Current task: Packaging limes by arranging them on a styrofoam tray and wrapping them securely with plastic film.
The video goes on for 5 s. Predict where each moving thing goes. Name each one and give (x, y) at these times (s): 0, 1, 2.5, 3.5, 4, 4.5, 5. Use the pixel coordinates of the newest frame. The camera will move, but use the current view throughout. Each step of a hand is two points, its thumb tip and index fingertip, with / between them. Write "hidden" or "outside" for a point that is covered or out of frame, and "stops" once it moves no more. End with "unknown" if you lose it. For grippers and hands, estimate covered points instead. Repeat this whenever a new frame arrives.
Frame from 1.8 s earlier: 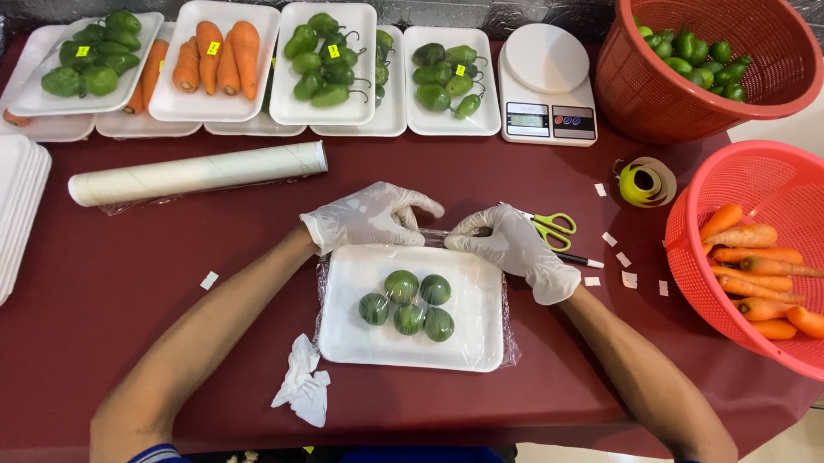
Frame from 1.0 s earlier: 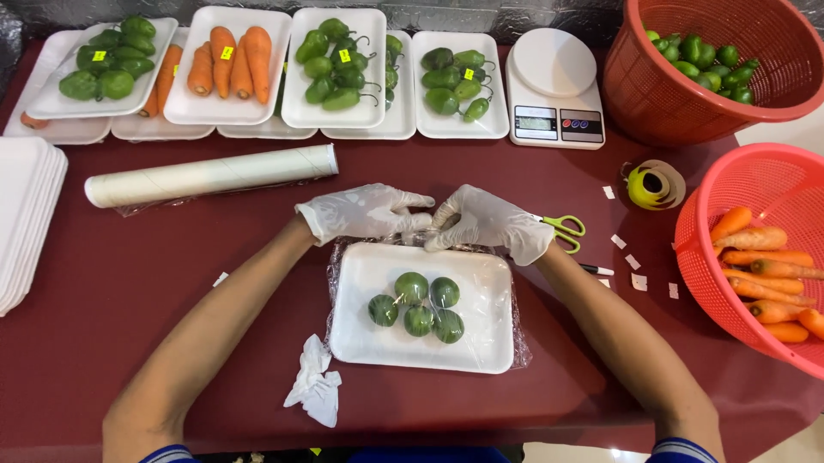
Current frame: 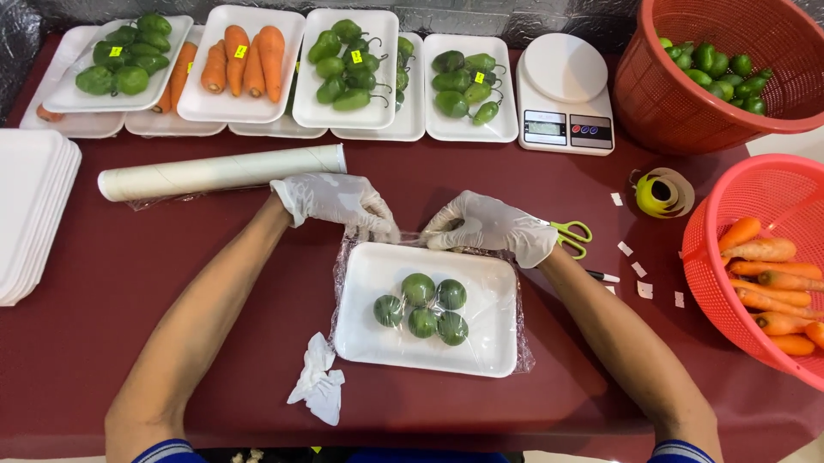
left hand: (389, 244)/(388, 239) (381, 246)/(376, 230) (411, 230)/(417, 210) (397, 220)/(404, 194) (381, 223)/(383, 210) (388, 178)/(377, 184) (405, 252)/(428, 217)
right hand: (417, 256)/(415, 245) (433, 248)/(436, 243) (414, 236)/(416, 238) (431, 237)/(433, 229) (427, 245)/(429, 237) (423, 242)/(426, 236) (443, 258)/(435, 242)

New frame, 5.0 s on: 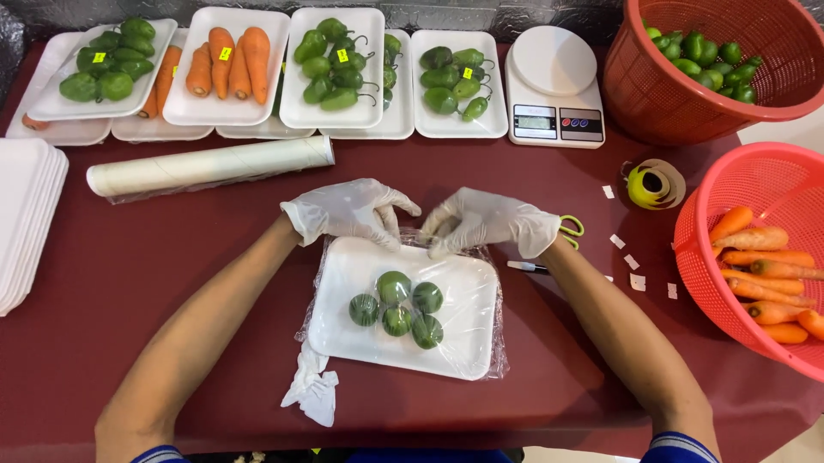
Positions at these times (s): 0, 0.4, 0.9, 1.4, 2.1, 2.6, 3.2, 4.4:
film-wrapped white foam tray of limes: (403, 309) (401, 302) (392, 304) (389, 304) (380, 307) (374, 306) (369, 303) (379, 312)
left hand: (395, 251)/(417, 215) (386, 244)/(406, 220) (406, 254)/(423, 228) (398, 255)/(416, 227) (414, 240)/(422, 224) (407, 243)/(417, 215) (388, 237)/(399, 213) (416, 224)/(420, 198)
right hand: (433, 256)/(425, 240) (421, 246)/(419, 238) (425, 239)/(426, 241) (436, 242)/(441, 235) (427, 244)/(423, 230) (421, 226)/(425, 221) (427, 228)/(428, 221) (425, 207)/(427, 201)

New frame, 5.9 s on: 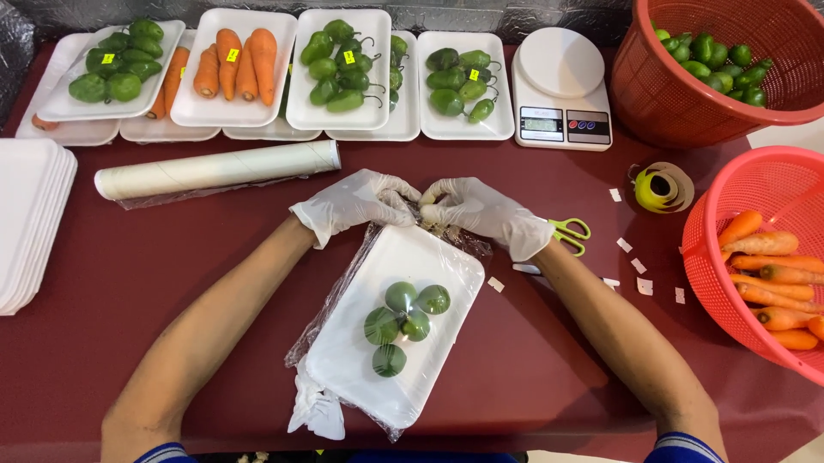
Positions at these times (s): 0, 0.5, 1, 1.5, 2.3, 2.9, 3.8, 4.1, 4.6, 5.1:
film-wrapped white foam tray of limes: (394, 324) (396, 318) (405, 326) (399, 315) (400, 306) (397, 303) (404, 308) (403, 306) (409, 302) (407, 297)
left hand: (417, 228)/(421, 202) (401, 222)/(408, 195) (418, 231)/(423, 205) (404, 219)/(407, 195) (399, 215)/(403, 189) (395, 213)/(399, 189) (407, 214)/(411, 188) (402, 209)/(403, 188) (391, 217)/(390, 194) (384, 202)/(381, 184)
right hand: (413, 214)/(421, 206) (426, 232)/(430, 222) (423, 234)/(424, 224) (437, 234)/(438, 224) (435, 217)/(439, 207) (438, 189)/(435, 201) (427, 226)/(429, 215) (423, 214)/(427, 216) (432, 212)/(436, 216) (433, 211)/(436, 215)

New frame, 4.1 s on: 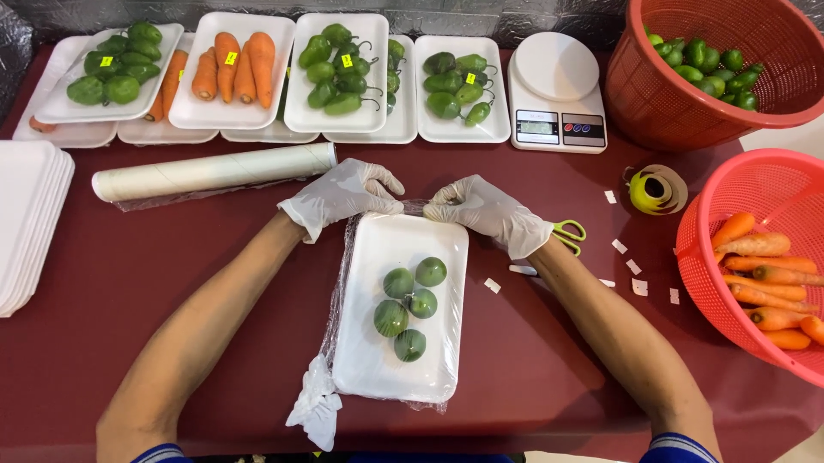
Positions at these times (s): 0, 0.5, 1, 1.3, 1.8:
left hand: (399, 211)/(401, 190) (388, 219)/(388, 196) (381, 204)/(379, 187) (387, 207)/(389, 195) (400, 213)/(406, 192)

